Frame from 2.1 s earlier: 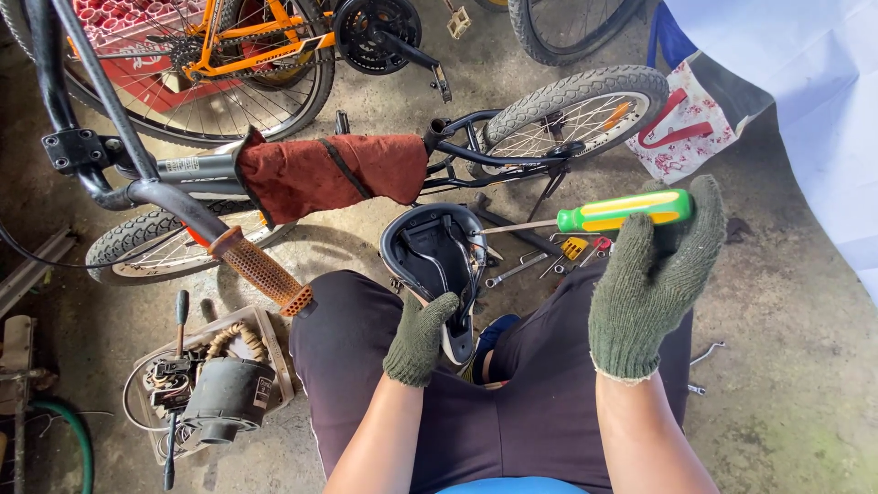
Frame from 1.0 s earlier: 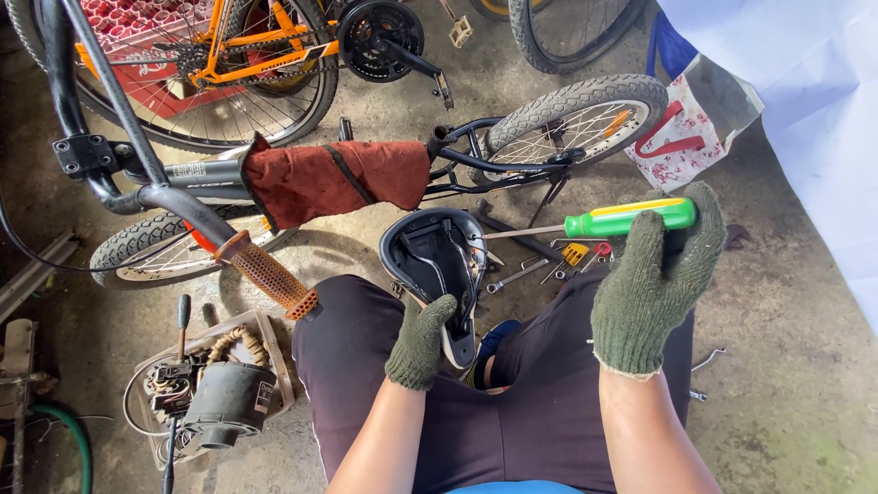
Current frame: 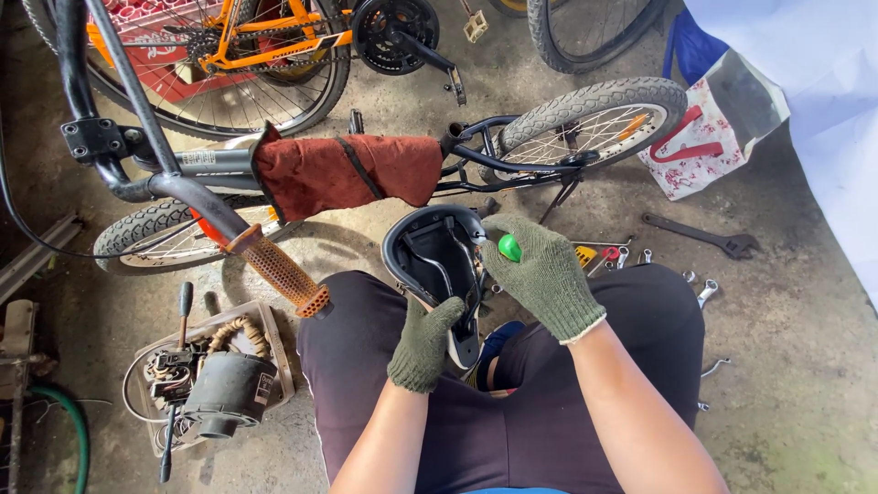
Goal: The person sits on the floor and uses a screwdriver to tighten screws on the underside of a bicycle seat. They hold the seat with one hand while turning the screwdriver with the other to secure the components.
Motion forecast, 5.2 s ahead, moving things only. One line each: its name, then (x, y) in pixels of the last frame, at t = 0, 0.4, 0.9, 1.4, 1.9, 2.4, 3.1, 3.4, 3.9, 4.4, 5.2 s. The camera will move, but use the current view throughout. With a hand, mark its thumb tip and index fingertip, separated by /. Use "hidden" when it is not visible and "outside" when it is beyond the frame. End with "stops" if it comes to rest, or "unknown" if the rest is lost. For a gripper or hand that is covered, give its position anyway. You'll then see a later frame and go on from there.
black bicycle seat: (440, 272) (457, 270) (459, 272) (460, 272) (451, 275) (436, 275) (417, 215) (408, 204) (415, 208) (411, 218) (416, 237)
green and yellow screwdriver: (505, 247) (512, 251) (520, 254) (525, 255) (536, 255) (532, 262) (467, 267) (482, 287) (495, 341) hidden hidden
left hand: (474, 285)/(444, 263) (484, 321)/(471, 281) (481, 321)/(473, 281) (482, 323)/(470, 279) (458, 313)/(455, 272) (453, 300)/(430, 256) (423, 254)/(415, 209) (414, 241)/(418, 217) (425, 245)/(419, 221) (421, 250)/(423, 238) (421, 271)/(422, 254)
right hand: (481, 246)/(485, 226) (488, 248)/(496, 236) (491, 249)/(500, 239) (498, 250)/(506, 242) (503, 255)/(510, 247) (499, 261)/(509, 235) (459, 271)/(460, 265) (484, 288)/(486, 294) (483, 297)/(489, 296) (481, 282)/(488, 269) (479, 312)/(489, 298)

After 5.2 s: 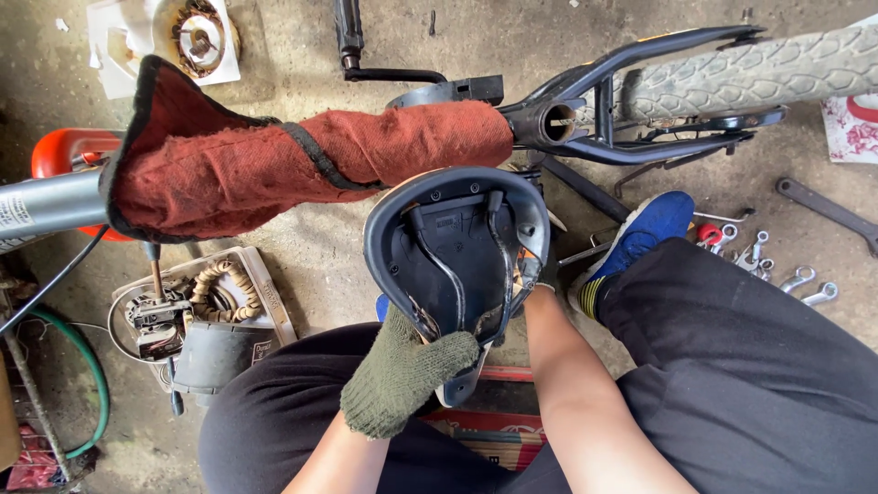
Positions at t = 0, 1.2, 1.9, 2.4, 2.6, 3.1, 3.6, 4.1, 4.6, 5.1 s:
black bicycle seat: (457, 268) (446, 277) (454, 283) (420, 259) (432, 256) (449, 307) (462, 295) (467, 283) (461, 278) (492, 316)
green and yellow screwdriver: hidden hidden (520, 291) (558, 247) (535, 189) (742, 307) (699, 316) (785, 364) outside outside
left hand: (465, 352)/(464, 291) (452, 341)/(455, 287) (462, 349)/(469, 300) (457, 285)/(432, 232) (430, 303)/(423, 243) (386, 343)/(434, 267) (398, 237)/(449, 228) (380, 266)/(453, 209) (383, 281)/(447, 226) (423, 327)/(472, 254)
right hand: (517, 251)/(531, 232) (514, 275)/(533, 248) (502, 269)/(522, 256) (513, 200)/(531, 189) (503, 208)/(514, 185) (642, 240)/(652, 168) (574, 280)/(599, 197) (843, 176)/outside unknown

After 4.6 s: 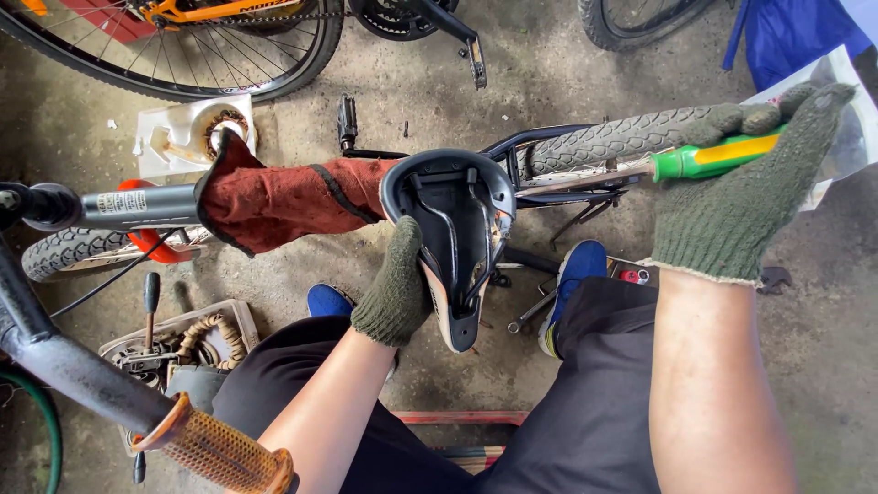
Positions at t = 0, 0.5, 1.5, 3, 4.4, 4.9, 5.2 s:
black bicycle seat: (453, 236) (473, 254) (476, 249) (472, 259) (471, 260) (494, 233) (491, 234)
green and yellow screwdriver: (679, 163) (643, 161) (634, 171) (636, 168) (542, 192) (556, 189) (554, 186)
left hand: (407, 226)/(442, 212) (433, 247)/(459, 225) (493, 284)/(455, 188) (419, 240)/(421, 215) (452, 212)/(424, 173) (495, 251)/(460, 191) (488, 267)/(460, 202)
right hand: (831, 109)/(798, 117) (796, 109)/(756, 110) (775, 122)/(718, 146) (751, 113)/(786, 100) (509, 218)/(521, 179) (527, 211)/(540, 172) (520, 210)/(532, 169)

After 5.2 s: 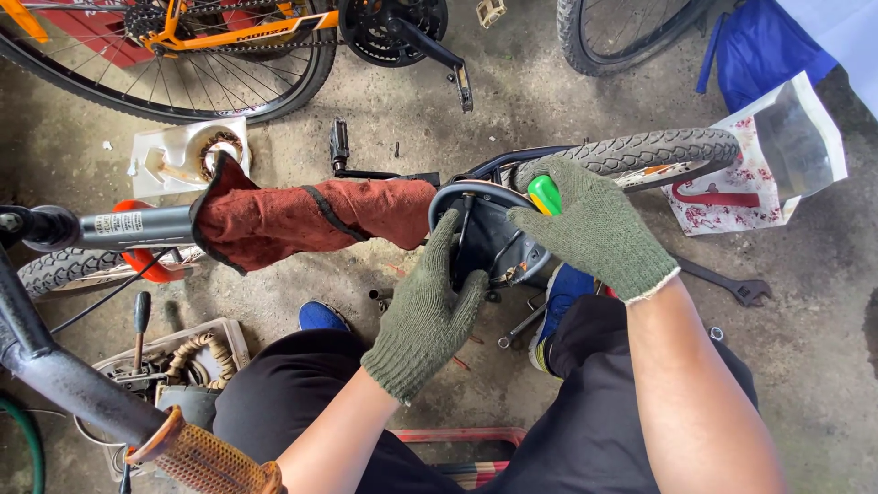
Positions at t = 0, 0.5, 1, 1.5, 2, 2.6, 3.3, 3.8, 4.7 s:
black bicycle seat: (484, 244) (486, 244) (475, 243) (453, 196) (462, 196) (464, 200) stops
green and yellow screwdriver: (545, 198) (545, 193) (614, 188) (639, 181) (602, 168) (580, 157) (580, 148) (566, 151) (548, 170)
left hand: (481, 276)/(454, 213) (466, 244)/(469, 202) (458, 235)/(464, 202) (464, 214)/(454, 148) (473, 219)/(469, 146) (483, 228)/(474, 168) (479, 227)/(487, 201) (495, 227)/(481, 196) (488, 225)/(490, 211)
right hand: (513, 221)/(523, 182) (520, 211)/(528, 170) (657, 129)/(690, 109) (736, 145)/(780, 112) (652, 140)/(695, 113) (611, 121)/(639, 101) (607, 110)/(659, 59) (582, 120)/(625, 86) (537, 181)/(614, 84)

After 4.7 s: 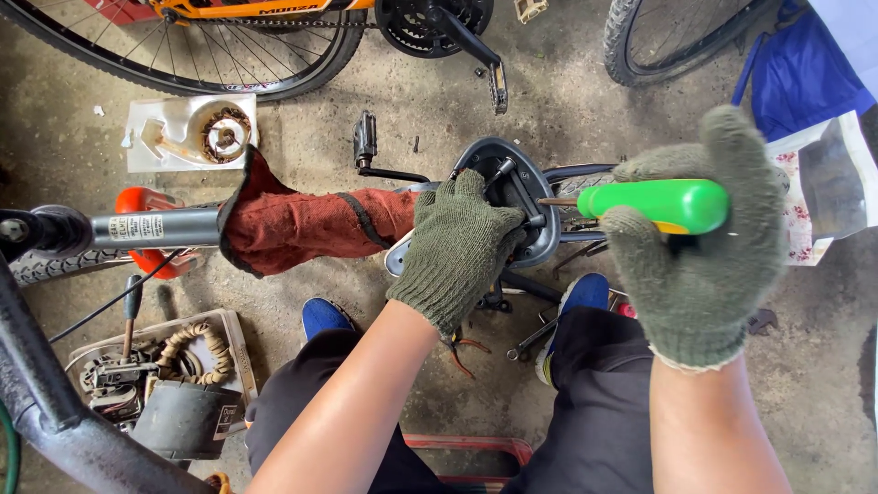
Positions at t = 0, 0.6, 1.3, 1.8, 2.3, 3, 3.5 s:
green and yellow screwdriver: (624, 203) (649, 205) (644, 211) (619, 218) (628, 219) (616, 220) (621, 206)
right hand: (604, 210)/(725, 121) (671, 185)/(779, 163) (663, 189)/(754, 180) (628, 188)/(684, 191) (654, 161)/(703, 188) (623, 184)/(597, 180) (618, 187)/(644, 176)

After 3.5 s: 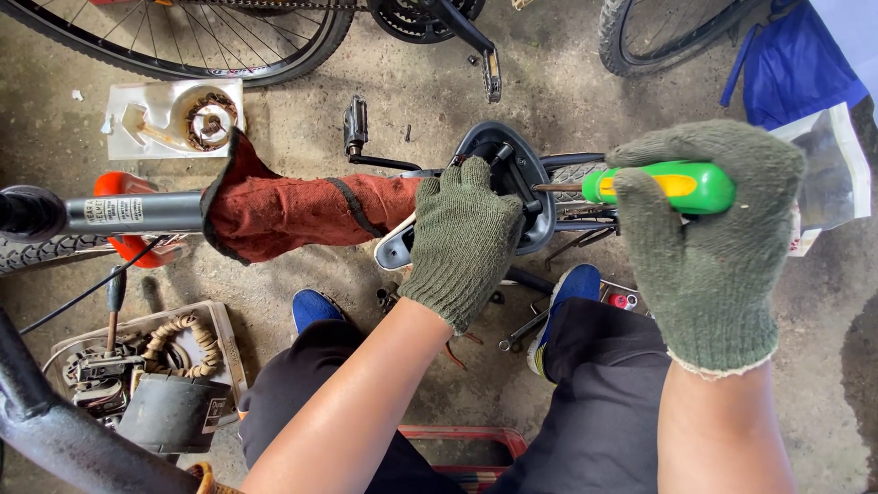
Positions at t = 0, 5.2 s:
green and yellow screwdriver: (624, 187) (648, 180)
right hand: (621, 167)/(649, 155) (650, 151)/(765, 116)

